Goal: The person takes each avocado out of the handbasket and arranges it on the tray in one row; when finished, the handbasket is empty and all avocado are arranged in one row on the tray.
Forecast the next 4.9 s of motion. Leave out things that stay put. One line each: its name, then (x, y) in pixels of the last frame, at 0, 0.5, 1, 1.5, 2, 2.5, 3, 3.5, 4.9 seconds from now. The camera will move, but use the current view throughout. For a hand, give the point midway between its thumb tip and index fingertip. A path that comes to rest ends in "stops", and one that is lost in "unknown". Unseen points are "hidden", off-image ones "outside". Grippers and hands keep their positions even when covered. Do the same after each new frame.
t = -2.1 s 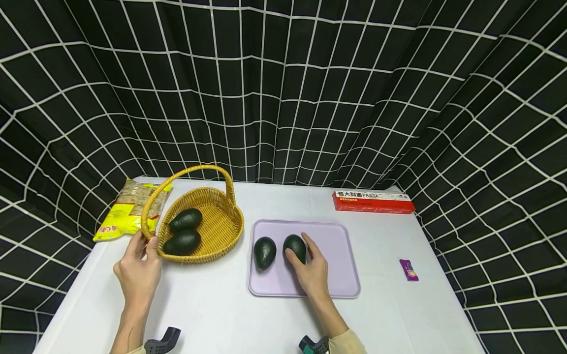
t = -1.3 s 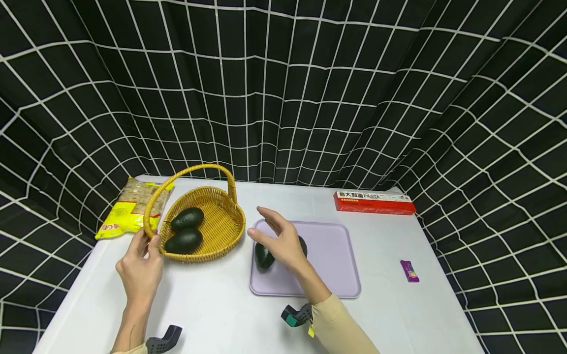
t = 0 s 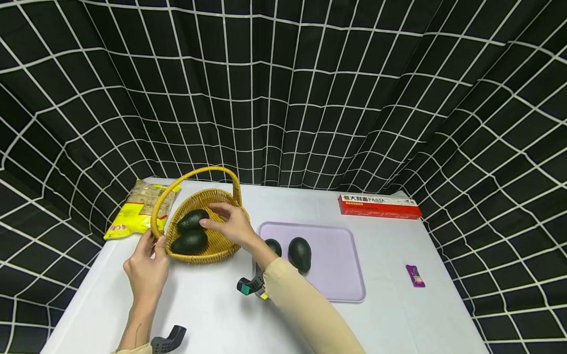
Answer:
dark green avocado: (193, 221) (193, 221) (193, 221) (196, 219) (195, 220) (196, 220) (198, 218) (205, 213) (232, 213)
right hand: (211, 214) (205, 216) (205, 214) (202, 214) (202, 214) (202, 214) (204, 212) (212, 208) (242, 208)

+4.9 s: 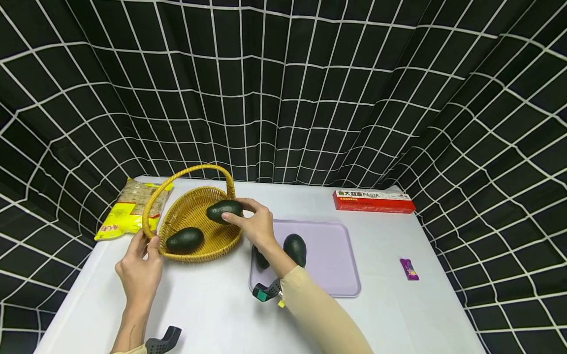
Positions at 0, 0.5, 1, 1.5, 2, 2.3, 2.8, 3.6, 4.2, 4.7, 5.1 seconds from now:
dark green avocado: (225, 211) (249, 213) (278, 213) (297, 217) (315, 227) (322, 237) (325, 249) stops
right hand: (235, 207) (260, 209) (290, 211) (308, 214) (325, 226) (332, 236) (335, 249) stops

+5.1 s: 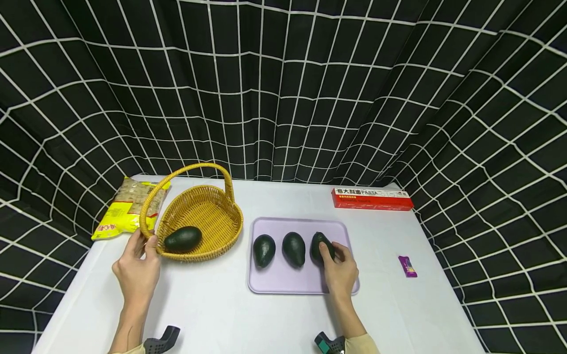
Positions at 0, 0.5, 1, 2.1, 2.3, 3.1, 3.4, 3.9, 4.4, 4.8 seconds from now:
right hand: (333, 243) (332, 243) (334, 239) (253, 207) (234, 208) (197, 219) (193, 220) (188, 225) (185, 234) (185, 235)

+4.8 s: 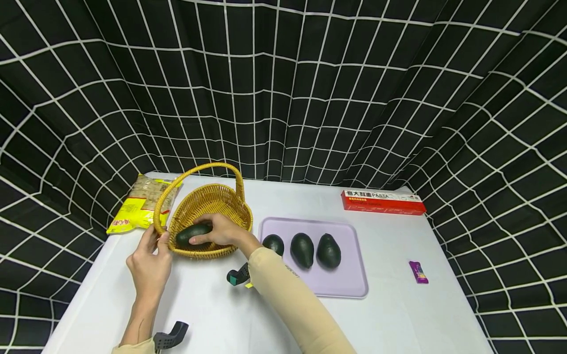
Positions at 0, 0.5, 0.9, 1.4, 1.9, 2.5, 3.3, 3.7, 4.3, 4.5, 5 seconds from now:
dark green avocado: (194, 234) (196, 226) (204, 219) (236, 214) (275, 216) (316, 218) (354, 238) (357, 249) stops
right hand: (196, 233) (199, 224) (209, 216) (243, 210) (284, 211) (325, 215) (362, 236) (366, 246) stops

